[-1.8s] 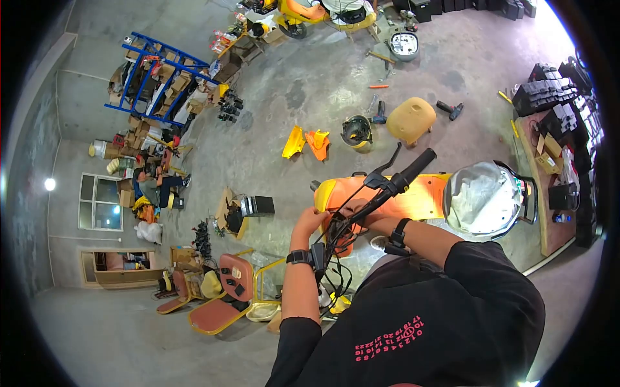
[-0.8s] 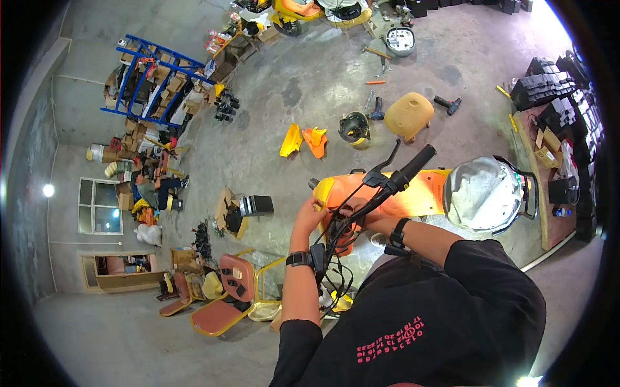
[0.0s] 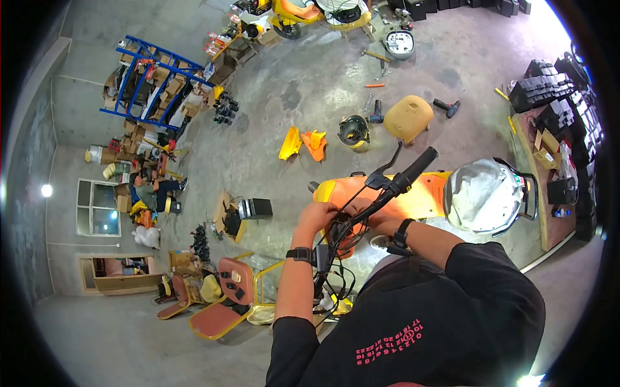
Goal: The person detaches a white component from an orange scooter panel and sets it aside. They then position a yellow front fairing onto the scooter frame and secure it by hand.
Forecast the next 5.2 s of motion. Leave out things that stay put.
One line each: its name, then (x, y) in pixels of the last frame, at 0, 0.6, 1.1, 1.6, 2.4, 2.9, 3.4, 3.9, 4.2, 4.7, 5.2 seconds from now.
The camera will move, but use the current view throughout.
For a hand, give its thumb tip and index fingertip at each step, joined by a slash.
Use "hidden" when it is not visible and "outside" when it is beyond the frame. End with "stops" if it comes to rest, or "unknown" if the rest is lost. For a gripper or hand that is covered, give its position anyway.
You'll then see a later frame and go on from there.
small dark screws: hidden hidden hidden hidden hidden hidden hidden (250, 268) (275, 320) (273, 334) (273, 314)
left hand: (335, 213)/(335, 210) (336, 213)/(335, 210) (335, 213)/(334, 210) (335, 213)/(334, 209) (334, 213)/(333, 209) (335, 212)/(333, 207) (326, 205)/(321, 200) (247, 264)/(256, 269) (266, 315)/(275, 318) (269, 330)/(275, 331) (273, 314)/(275, 317)
right hand: (344, 214)/(342, 215) (342, 213)/(341, 215) (345, 213)/(343, 213) (345, 213)/(343, 214) (344, 215)/(342, 211) (347, 212)/(344, 207) (346, 214)/(342, 207) (376, 209)/(376, 207) (402, 215)/(402, 216) (414, 239)/(424, 236) (357, 276)/(375, 277)

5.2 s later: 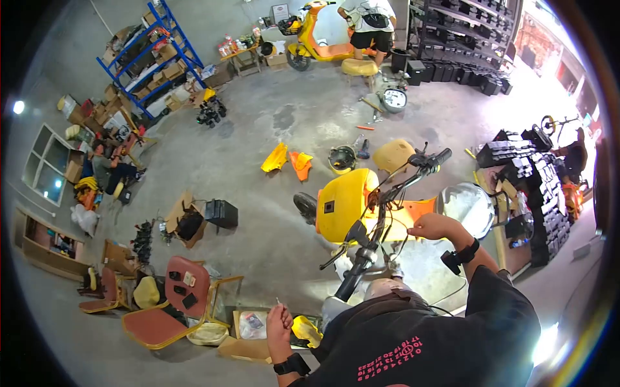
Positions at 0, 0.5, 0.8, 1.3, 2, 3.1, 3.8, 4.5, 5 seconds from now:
small dark screws: (280, 305) (300, 269) (301, 251) (301, 224) (244, 215) hidden hidden hidden hidden
left hand: (280, 305)/(283, 310) (299, 274)/(306, 281) (361, 257)/(359, 266) (315, 212)/(323, 214) (248, 212)/(250, 211) (292, 167)/(288, 169) (257, 171)/(259, 172) (263, 178)/(265, 179) (263, 178)/(263, 180)
right hand: (410, 231)/(419, 237) (386, 253)/(384, 236) (360, 250)/(347, 231) (400, 229)/(396, 210) (289, 258)/(296, 249) (349, 205)/(363, 209) (355, 201)/(365, 209) (356, 208)/(367, 216) (353, 202)/(361, 213)

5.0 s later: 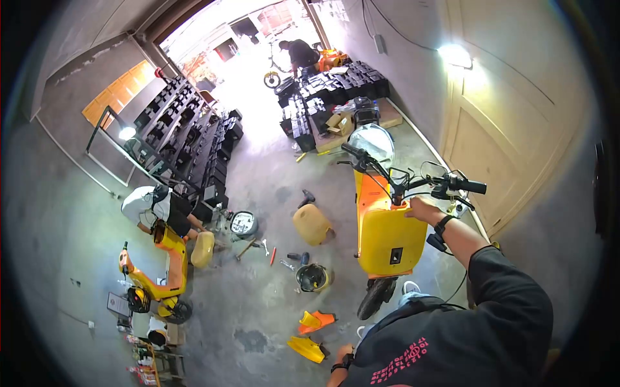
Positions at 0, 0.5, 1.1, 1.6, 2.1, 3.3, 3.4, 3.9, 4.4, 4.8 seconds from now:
yellow front fairing: (392, 242) (393, 242) (393, 247) (394, 251) (391, 250) (390, 269) (383, 274) (383, 291) (379, 294) (373, 293)
left hand: (353, 346)/(353, 347) (354, 344)/(354, 343) (350, 348)/(350, 344) (355, 345)/(356, 349) (351, 343)/(351, 345) (332, 327)/(336, 330) (322, 329)/(325, 332) (298, 336)/(299, 336) (302, 317)/(304, 320) (298, 319)/(299, 318)
right hand: (406, 216)/(413, 209) (408, 218)/(416, 211) (404, 223)/(407, 209) (409, 234)/(412, 223) (403, 237)/(405, 225) (405, 262)/(411, 249) (396, 267)/(404, 254) (411, 296)/(419, 285) (399, 300)/(406, 290) (393, 298)/(402, 291)

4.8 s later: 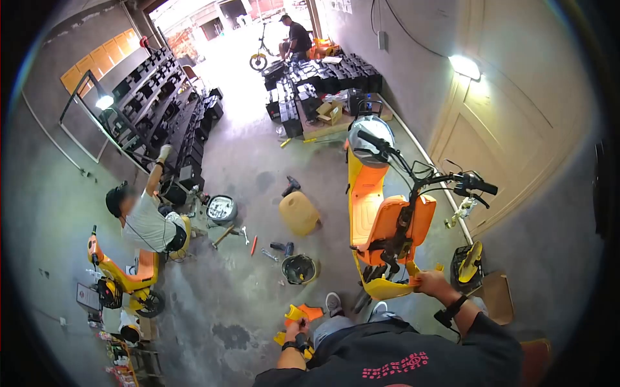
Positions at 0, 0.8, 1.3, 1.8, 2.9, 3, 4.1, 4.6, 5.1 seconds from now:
yellow front fairing: (386, 286) (357, 282) (359, 282) (359, 277) (366, 343) (365, 346) (376, 360) (412, 317) (433, 277)
small dark screws: (302, 323) (291, 284) hidden hidden hidden hidden hidden hidden hidden
left hand: (301, 317)/(302, 315) (288, 280)/(288, 280) (283, 273)/(289, 275) (335, 292)/(340, 292) (370, 344)/(375, 337) (369, 348)/(372, 340) outside (406, 373)/(391, 355) (428, 327)/(415, 311)
right hand: (414, 291)/(421, 284) (381, 293)/(391, 284) (382, 291)/(393, 282) (389, 285)/(401, 276) (387, 362)/(391, 354) (386, 363)/(390, 354) (438, 283)/(436, 291) (442, 236)/(441, 241) (452, 207)/(453, 218)

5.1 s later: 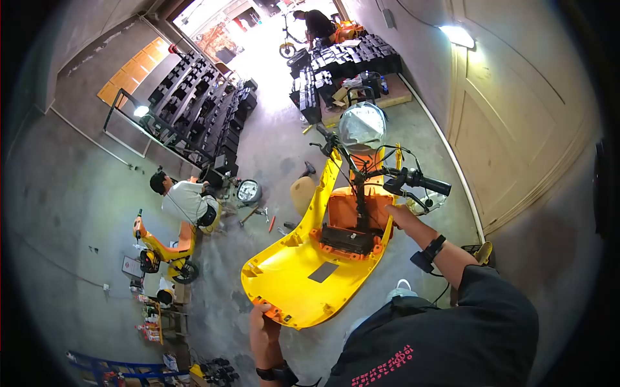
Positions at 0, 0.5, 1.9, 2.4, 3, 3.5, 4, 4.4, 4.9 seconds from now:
yellow front fairing: (312, 271) (298, 284) (318, 251) (323, 254) (313, 253) (301, 251) (303, 252) (316, 250) (317, 250)
left hand: (267, 306)/(270, 290) (245, 314)/(249, 301) (281, 279)/(284, 271) (293, 286)/(294, 276) (290, 283)/(292, 273) (283, 271)/(289, 262) (283, 279)/(291, 267) (290, 284)/(291, 276) (287, 278)/(285, 276)
right hand: (386, 205)/(388, 217) (376, 238)/(376, 245) (393, 215)/(390, 216) (400, 235)/(398, 237) (414, 238)/(412, 239) (406, 246)/(403, 245) (397, 254)/(396, 253) (365, 233)/(366, 231) (355, 226)/(356, 223)

